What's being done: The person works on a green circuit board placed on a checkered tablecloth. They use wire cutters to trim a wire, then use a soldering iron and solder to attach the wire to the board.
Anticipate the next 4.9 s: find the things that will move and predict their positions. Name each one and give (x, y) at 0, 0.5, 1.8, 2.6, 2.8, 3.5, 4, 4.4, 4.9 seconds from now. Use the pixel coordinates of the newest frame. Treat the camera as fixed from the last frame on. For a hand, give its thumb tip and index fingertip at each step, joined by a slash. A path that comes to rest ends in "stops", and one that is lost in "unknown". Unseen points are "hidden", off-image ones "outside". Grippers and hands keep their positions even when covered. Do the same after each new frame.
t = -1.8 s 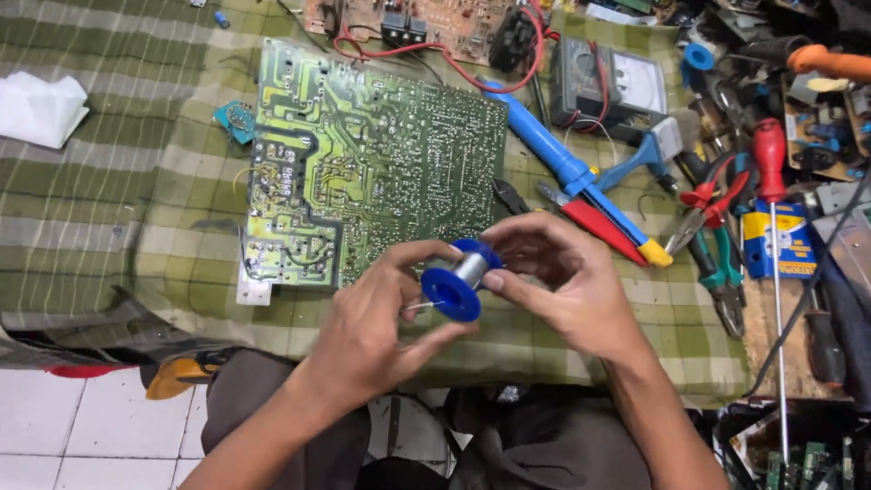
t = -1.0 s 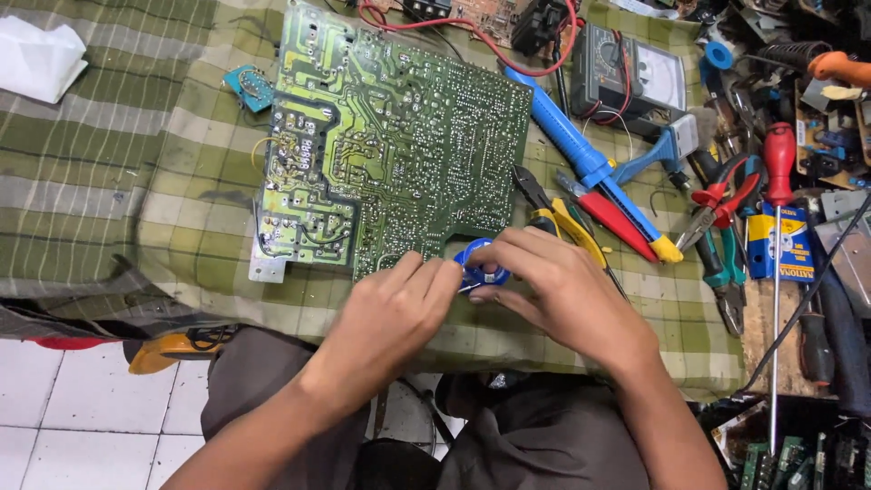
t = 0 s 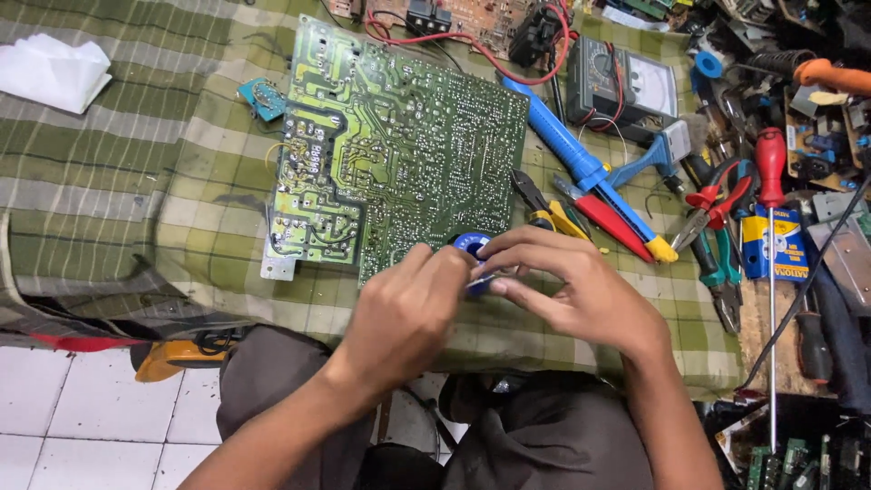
short thin wire: (479, 280) (463, 280) (456, 260) (422, 292) (432, 300) (442, 283) (443, 275) stops
orange-handled soldering iron: (811, 71) (811, 71) (811, 71) (811, 71) (811, 71) (820, 68) outside (780, 221) (560, 335)
left hand: (465, 269)/(460, 273) (441, 260)/(443, 270) (462, 268)/(441, 264) (408, 299)/(410, 295) (426, 312)/(426, 315) (426, 296)/(422, 306) (430, 290)/(411, 306) (431, 300)/(420, 297) (428, 298)/(412, 298)
right hand: (494, 282)/(483, 273) (480, 281)/(461, 271) (495, 275)/(491, 264) (795, 140)/(804, 129) (855, 97)/outside outside outside (800, 316)/(782, 279) (609, 392)/(631, 392)

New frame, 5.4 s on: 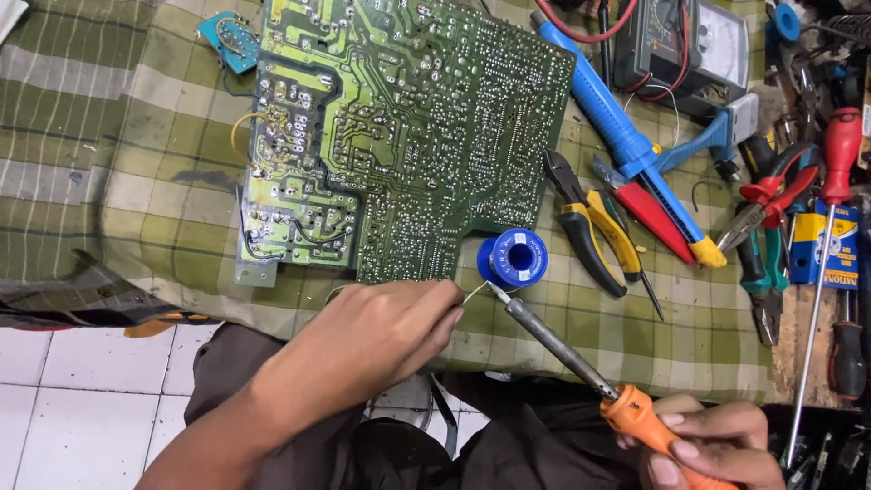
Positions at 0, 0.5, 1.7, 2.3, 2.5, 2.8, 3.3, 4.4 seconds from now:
right hand: (659, 449)/(685, 451) (666, 462)/(691, 460) (663, 464)/(690, 468) (655, 465)/(685, 469) (651, 464)/(681, 470) (658, 464)/(686, 470) stops

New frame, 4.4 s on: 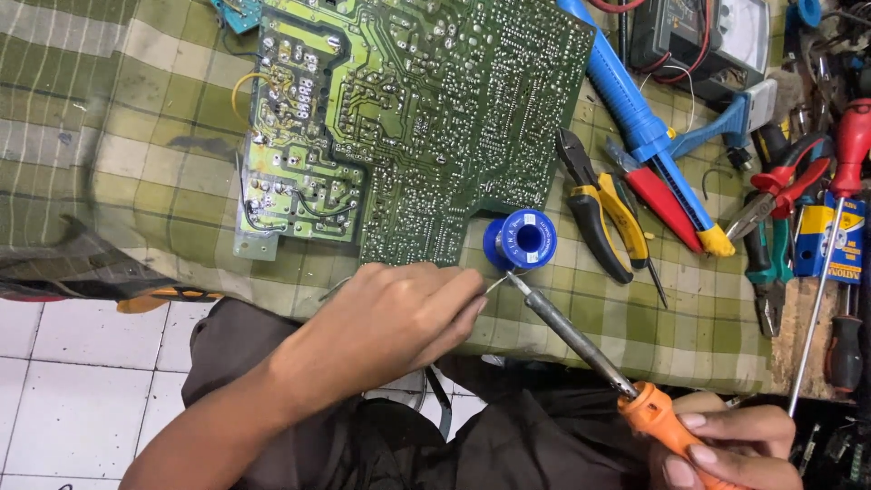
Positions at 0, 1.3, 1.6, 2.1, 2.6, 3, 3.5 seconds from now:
left hand: (475, 301)/(449, 309) (480, 302)/(458, 310) (482, 304)/(458, 310) (484, 306)/(462, 313) (488, 306)/(467, 308) stops
right hand: (677, 446)/(700, 454) (685, 448)/(706, 454) (687, 450)/(712, 453) stops

